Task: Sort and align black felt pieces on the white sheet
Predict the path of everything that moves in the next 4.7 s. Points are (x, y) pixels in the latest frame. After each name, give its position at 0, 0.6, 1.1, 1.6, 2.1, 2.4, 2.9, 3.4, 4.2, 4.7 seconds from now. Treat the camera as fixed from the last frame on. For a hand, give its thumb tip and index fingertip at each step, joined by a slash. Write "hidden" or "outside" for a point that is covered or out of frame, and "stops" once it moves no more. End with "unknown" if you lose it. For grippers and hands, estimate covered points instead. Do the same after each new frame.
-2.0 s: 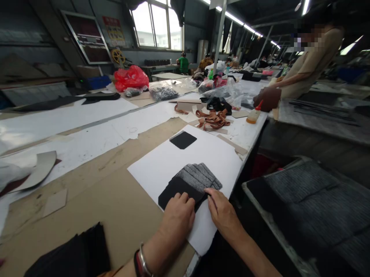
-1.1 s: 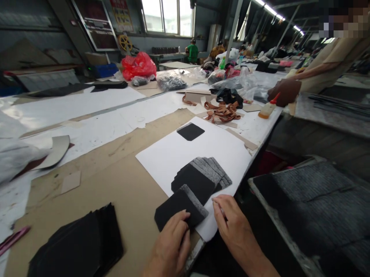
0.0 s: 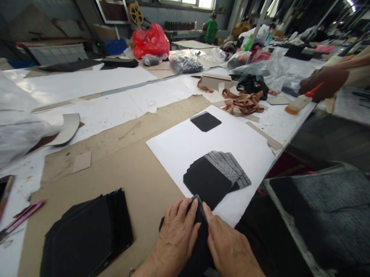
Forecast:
black felt piece with grey edge: (197, 235) (197, 236) (197, 233) (197, 232) (197, 230) (197, 230) (196, 240) (194, 246) stops
left hand: (194, 220)/(198, 202) (194, 221)/(197, 203) (194, 220)/(197, 202) (193, 221)/(196, 202) (192, 219)/(195, 201) (192, 220)/(197, 201) (203, 226)/(197, 199) (206, 228)/(197, 200) (206, 225)/(197, 200) (209, 230)/(198, 202)
right hand: (218, 230)/(204, 206) (214, 226)/(201, 207) (210, 225)/(200, 206) (209, 224)/(199, 206) (208, 223)/(199, 207) (208, 222)/(200, 207) (221, 237)/(211, 225) (233, 253)/(225, 247) (227, 249)/(222, 259) (240, 270)/outside

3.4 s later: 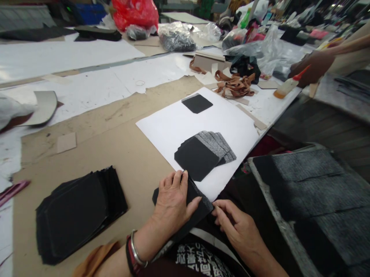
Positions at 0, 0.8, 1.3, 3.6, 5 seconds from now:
black felt piece with grey edge: (184, 206) (183, 206) (182, 208) (103, 235) (72, 214)
left hand: (195, 195)/(187, 173) (195, 192)/(187, 172) (198, 196)/(188, 174) (88, 184)/(94, 184) (197, 157)/(198, 161)
right hand: (217, 210)/(211, 208) (212, 208)/(207, 216) (223, 224)/(215, 230) (144, 231)/(148, 253) (219, 165)/(214, 165)

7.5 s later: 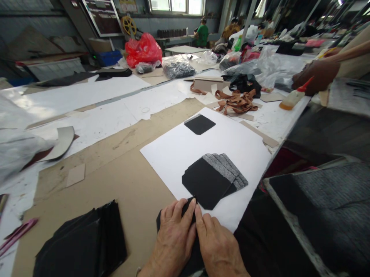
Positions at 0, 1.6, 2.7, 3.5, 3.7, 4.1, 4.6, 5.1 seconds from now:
black felt piece with grey edge: (190, 237) (186, 227) (186, 241) (186, 244) (186, 249) (188, 256) (185, 254) (185, 251)
left hand: (188, 221)/(195, 202) (189, 217)/(193, 200) (185, 211)/(197, 197) (186, 210)/(196, 197) (191, 214)/(196, 198) (200, 223)/(196, 198) (200, 223)/(195, 199) (204, 227)/(196, 199)
right hand: (208, 225)/(198, 207) (210, 225)/(195, 205) (211, 224)/(198, 208) (206, 221)/(195, 208) (207, 227)/(197, 213) (225, 250)/(217, 254) (221, 257)/(221, 268) (225, 258)/(216, 267)

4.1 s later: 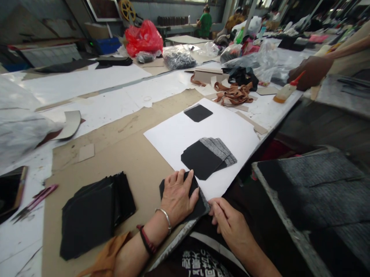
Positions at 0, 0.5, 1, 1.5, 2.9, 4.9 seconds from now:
left hand: (195, 189)/(193, 171) (196, 189)/(192, 172) (198, 191)/(192, 172) (202, 200)/(192, 173) (192, 175)/(193, 173) unknown
right hand: (214, 204)/(207, 209) (211, 211)/(210, 219) (214, 213)/(206, 218) (221, 231)/(212, 234) (207, 213)/(206, 226) unknown

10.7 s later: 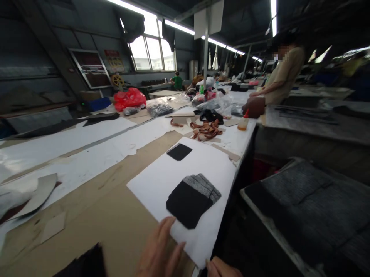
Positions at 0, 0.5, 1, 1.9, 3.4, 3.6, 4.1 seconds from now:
black felt piece with grey edge: (188, 202) (188, 202) (185, 190) (139, 177) (170, 241) (169, 238) (167, 226)
left hand: (171, 241)/(168, 219) (205, 182)/(204, 180) (186, 207)/(187, 216) (130, 186)/(134, 184) (179, 231)/(183, 213) stops

